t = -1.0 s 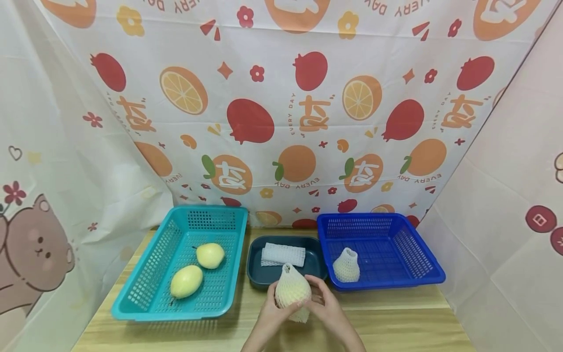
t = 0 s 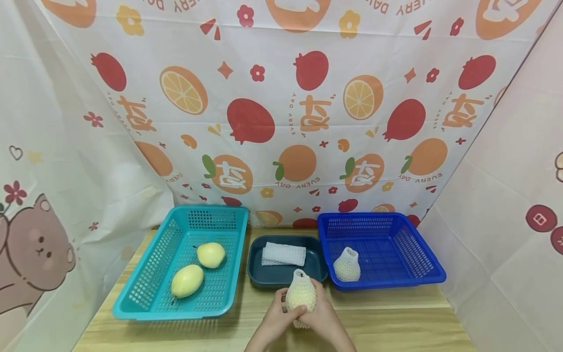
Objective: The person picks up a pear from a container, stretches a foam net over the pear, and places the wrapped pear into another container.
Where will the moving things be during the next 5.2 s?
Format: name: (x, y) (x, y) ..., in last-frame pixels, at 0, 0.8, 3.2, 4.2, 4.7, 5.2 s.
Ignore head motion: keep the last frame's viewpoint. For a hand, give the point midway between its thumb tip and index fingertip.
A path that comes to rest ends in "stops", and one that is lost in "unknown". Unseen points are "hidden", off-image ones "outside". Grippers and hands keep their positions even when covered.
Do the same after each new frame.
yellow pear in white foam net: (301, 296) (322, 284) (356, 277) (386, 258) (387, 248) (374, 254)
left hand: (282, 299) (288, 281) (322, 277) stops
right hand: (287, 298) (311, 283) (352, 277) (379, 256) (378, 247) (364, 253)

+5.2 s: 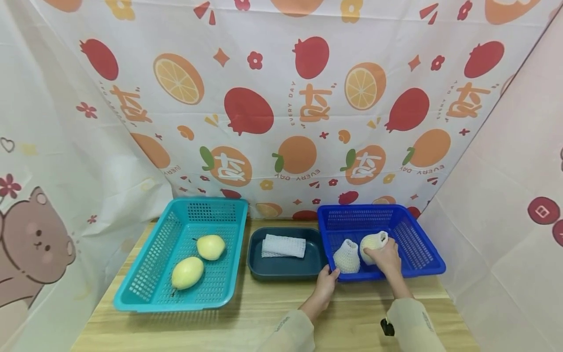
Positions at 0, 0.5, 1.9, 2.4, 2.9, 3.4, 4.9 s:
left hand: (324, 268) (324, 267) (322, 267) (318, 272) (271, 280) (217, 272) (177, 254)
right hand: (364, 246) (358, 251) (363, 257) (367, 251) (318, 260) (232, 290) (209, 285)

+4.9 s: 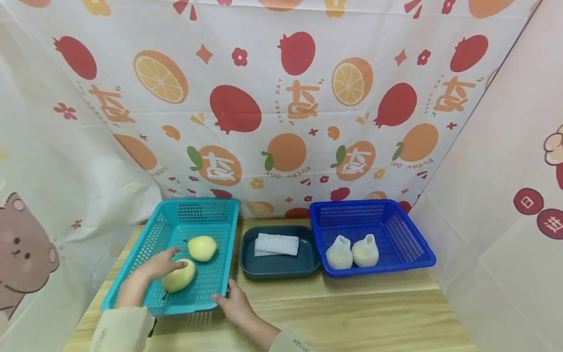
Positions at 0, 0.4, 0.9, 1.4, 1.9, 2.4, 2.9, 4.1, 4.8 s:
yellow pear: (179, 276) (181, 275) (183, 273) (184, 272) (198, 256) (227, 266) (262, 283) (283, 311) (284, 312)
right hand: (201, 287) (202, 287) (201, 287) (201, 288) (204, 285) (219, 276) (242, 282) (266, 312) (268, 311)

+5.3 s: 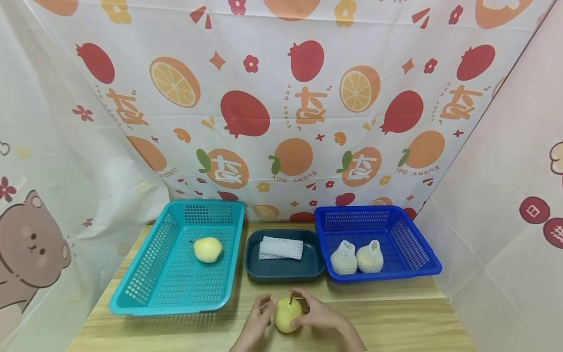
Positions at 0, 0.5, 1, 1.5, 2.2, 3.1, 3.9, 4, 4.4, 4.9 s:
white foam net: (282, 246) (282, 246) (281, 247) (281, 248) (286, 251) (282, 246) (283, 255) (282, 256) (277, 266) (297, 283)
left hand: (257, 296) (233, 272) (235, 270) (235, 269) (235, 269) (235, 270) (241, 278) (246, 276) (265, 279) (273, 282)
right hand: (276, 306) (282, 272) (267, 250) (273, 253) (283, 260) (280, 255) (279, 267) (279, 268) (273, 275) (276, 273)

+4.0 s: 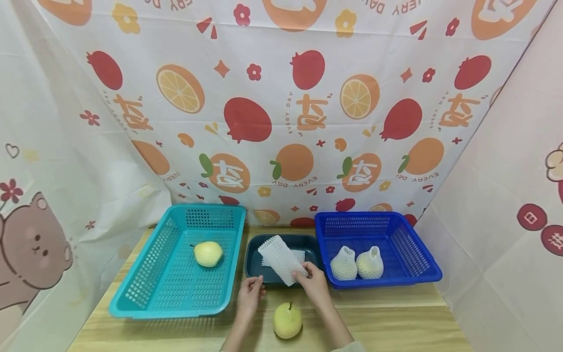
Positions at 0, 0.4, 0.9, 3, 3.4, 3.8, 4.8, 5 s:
white foam net: (282, 260) (278, 269) (297, 287) (298, 280) (292, 292) (289, 296) (287, 319) (287, 320)
left hand: (246, 279) (266, 283) (273, 286) (273, 289) (262, 283) (259, 283) (258, 307) (259, 310)
right hand: (279, 272) (274, 278) (276, 276) (288, 282) (292, 280) (284, 283) (287, 306) (287, 307)

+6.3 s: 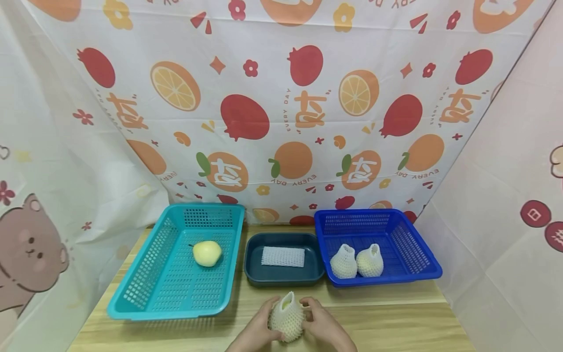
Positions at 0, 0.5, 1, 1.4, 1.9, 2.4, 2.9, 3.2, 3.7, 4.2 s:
yellow pear: (288, 320) (287, 314) (286, 307) (286, 308) (285, 309) (285, 306) (288, 280) (290, 276) (286, 270) (280, 275)
white foam net: (288, 318) (287, 312) (286, 305) (286, 307) (285, 309) (285, 306) (288, 283) (290, 279) (286, 272) (280, 276)
left hand: (267, 318) (268, 315) (266, 308) (266, 309) (265, 313) (266, 308) (267, 280) (268, 275) (264, 268) (257, 268)
right hand: (285, 316) (278, 312) (276, 306) (277, 309) (278, 312) (279, 307) (284, 281) (287, 277) (289, 275) (285, 277)

